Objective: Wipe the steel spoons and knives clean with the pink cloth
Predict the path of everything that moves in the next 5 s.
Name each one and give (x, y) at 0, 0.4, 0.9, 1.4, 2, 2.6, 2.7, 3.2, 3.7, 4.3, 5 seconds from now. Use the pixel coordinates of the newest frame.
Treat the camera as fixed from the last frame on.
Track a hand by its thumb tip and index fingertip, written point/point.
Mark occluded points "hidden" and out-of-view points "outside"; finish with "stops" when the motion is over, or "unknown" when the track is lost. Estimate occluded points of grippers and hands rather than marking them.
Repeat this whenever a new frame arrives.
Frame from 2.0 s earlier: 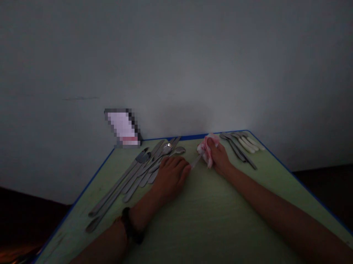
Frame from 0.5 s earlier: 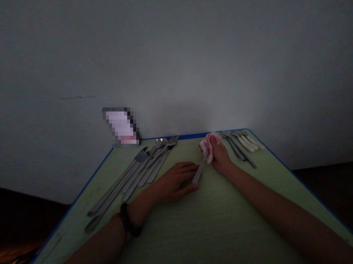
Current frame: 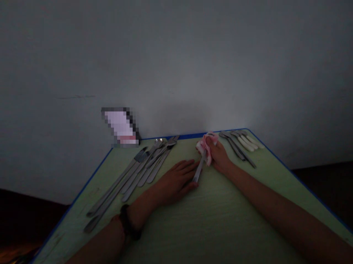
right hand: (208, 137)/(204, 140) (206, 139)/(203, 141) (205, 139)/(203, 141) (205, 140)/(203, 140) (205, 140)/(203, 140) (205, 139)/(203, 140) (205, 139)/(203, 139) (205, 139)/(203, 139) (205, 139)/(203, 139) (205, 140)/(202, 141) (206, 146)/(204, 142)

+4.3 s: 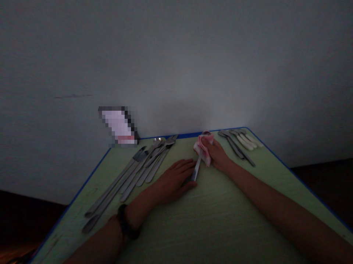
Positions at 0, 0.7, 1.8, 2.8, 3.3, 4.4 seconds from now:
left hand: (196, 185)/(199, 171) (196, 185)/(201, 170) (191, 174)/(195, 175) stops
right hand: (204, 139)/(200, 140) (204, 145)/(202, 141) (202, 146)/(200, 143) (199, 145)/(196, 144) (199, 147)/(196, 145) (200, 142)/(197, 145)

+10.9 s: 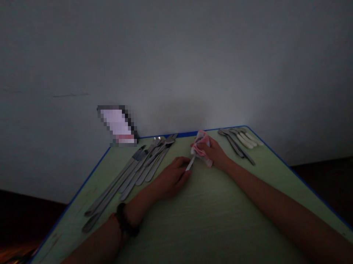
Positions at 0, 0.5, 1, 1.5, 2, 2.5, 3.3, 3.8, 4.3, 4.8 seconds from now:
left hand: (191, 174)/(192, 178) (191, 173)/(192, 178) (191, 174)/(192, 177) (191, 174)/(192, 178) (192, 175)/(193, 178) (193, 176)/(193, 177) (192, 176)/(193, 176) (193, 176)/(194, 176) (193, 176)/(194, 176) (187, 167)/(190, 173)

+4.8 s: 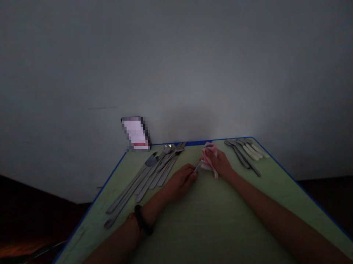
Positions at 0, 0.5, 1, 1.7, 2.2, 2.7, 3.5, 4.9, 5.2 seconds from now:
pink cloth: (209, 158) (208, 152) (204, 155) (205, 153) (199, 153) (202, 150) (201, 152) (201, 154) (205, 150)
steel spoon: (198, 166) (191, 155) (190, 154) (193, 158) (191, 161) (195, 162) stops
left hand: (196, 174)/(198, 180) (186, 163)/(190, 167) (184, 164)/(189, 167) (188, 168)/(191, 169) (188, 168)/(189, 169) (193, 174)/(191, 178) (191, 172)/(188, 175) (192, 174)/(193, 162) (193, 174)/(195, 165)
right hand: (207, 150)/(204, 154) (215, 139)/(205, 143) (209, 142)/(199, 145) (218, 142)/(205, 139) (199, 146)/(196, 146) (206, 142)/(202, 144) (204, 143)/(199, 146) (201, 145)/(202, 145) (212, 140)/(208, 146)

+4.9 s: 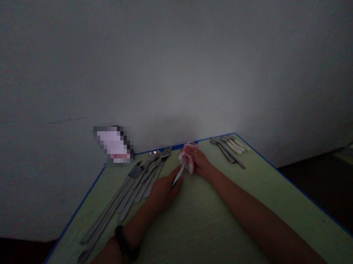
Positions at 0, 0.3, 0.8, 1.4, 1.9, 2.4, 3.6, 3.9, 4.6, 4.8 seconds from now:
steel spoon: (181, 169) (182, 168) (189, 169) (189, 168) (182, 158) (180, 158) (180, 160) (180, 160) (183, 158) (180, 160)
left hand: (181, 179)/(181, 166) (181, 178)/(183, 169) (190, 191)/(196, 181) (189, 190)/(195, 186) (173, 170)/(174, 161) (166, 168)/(170, 161) (168, 169)/(172, 163) (169, 169)/(173, 163) (177, 172)/(180, 161) (171, 170)/(175, 163)
right hand: (186, 148)/(187, 147) (197, 141)/(194, 148) (190, 143)/(186, 148) (194, 140)/(191, 148) (190, 144)/(189, 147) (199, 140)/(193, 147) (198, 140)/(194, 149) (192, 143)/(191, 147) stops

